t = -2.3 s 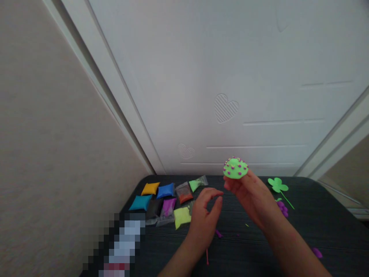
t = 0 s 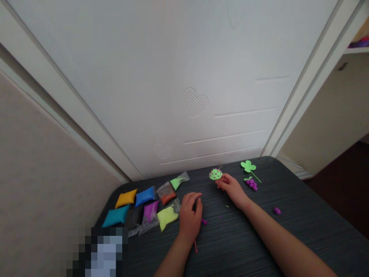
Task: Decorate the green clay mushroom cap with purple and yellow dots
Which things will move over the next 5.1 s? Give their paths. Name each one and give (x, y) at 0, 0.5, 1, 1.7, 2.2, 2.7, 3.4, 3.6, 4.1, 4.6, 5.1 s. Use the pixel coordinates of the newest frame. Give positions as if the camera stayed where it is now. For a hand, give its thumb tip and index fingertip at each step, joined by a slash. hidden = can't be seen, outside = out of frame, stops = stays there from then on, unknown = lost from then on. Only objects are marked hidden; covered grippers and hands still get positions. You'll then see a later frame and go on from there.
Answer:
green dotted clay mushroom: hidden hidden (232, 165) (235, 167) (237, 169) stops
small purple clay piece: (205, 222) (205, 222) (205, 222) (205, 222) (205, 222) (205, 222) (205, 222) (206, 222) (212, 220) (213, 222) (217, 228)
left hand: (199, 200)/(203, 196) (199, 200)/(202, 195) (199, 199)/(202, 195) (199, 200)/(202, 196) (199, 200)/(202, 196) (200, 199)/(202, 196) (205, 210)/(207, 206) (206, 223)/(206, 221) (211, 225)/(213, 225) (213, 225)/(217, 227) (216, 228)/(220, 235)

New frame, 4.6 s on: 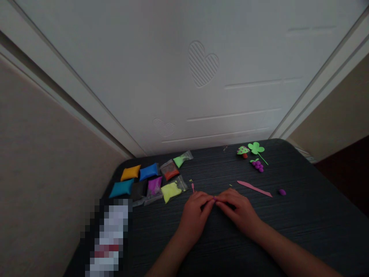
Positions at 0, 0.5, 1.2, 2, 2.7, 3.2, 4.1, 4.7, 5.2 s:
small purple clay piece: (215, 199) (218, 204) (214, 203) (218, 204) (215, 202) (219, 205) (219, 205) (213, 200) (215, 201)
left hand: (215, 201)/(219, 203) (218, 204)/(221, 211) (214, 200)/(214, 204) (215, 204)/(219, 208) (215, 202)/(219, 206) (212, 197)/(220, 210) (219, 203)/(222, 211) (211, 199)/(216, 200) (214, 201)/(215, 197)
right hand: (218, 204)/(213, 201) (222, 205)/(219, 207) (222, 208)/(212, 201) (223, 209)/(217, 205) (221, 213)/(212, 199) (224, 209)/(216, 203) (223, 209)/(213, 200) (227, 207)/(218, 195) (226, 210)/(219, 199)

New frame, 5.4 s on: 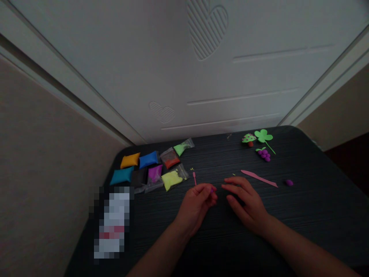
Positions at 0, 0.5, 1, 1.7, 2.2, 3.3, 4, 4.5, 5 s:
small purple clay piece: (212, 190) (211, 186) (217, 196) (216, 197) (216, 200) (215, 199) (186, 177) (161, 167) (161, 167)
left hand: (211, 187)/(215, 190) (208, 184)/(213, 184) (219, 197)/(217, 196) (221, 201)/(219, 198) (221, 205)/(220, 202) (221, 203)/(220, 201) (187, 176)/(188, 173) (157, 166)/(159, 165) (159, 166)/(161, 166)
right hand: (230, 199)/(222, 188) (244, 174)/(240, 169) (237, 177)/(233, 173) (221, 177)/(219, 177) unknown

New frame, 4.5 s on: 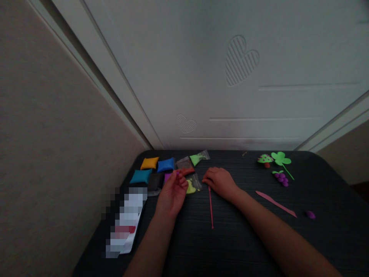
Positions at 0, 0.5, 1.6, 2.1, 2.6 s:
right hand: (203, 181)/(202, 175) (212, 169)/(210, 165) unknown

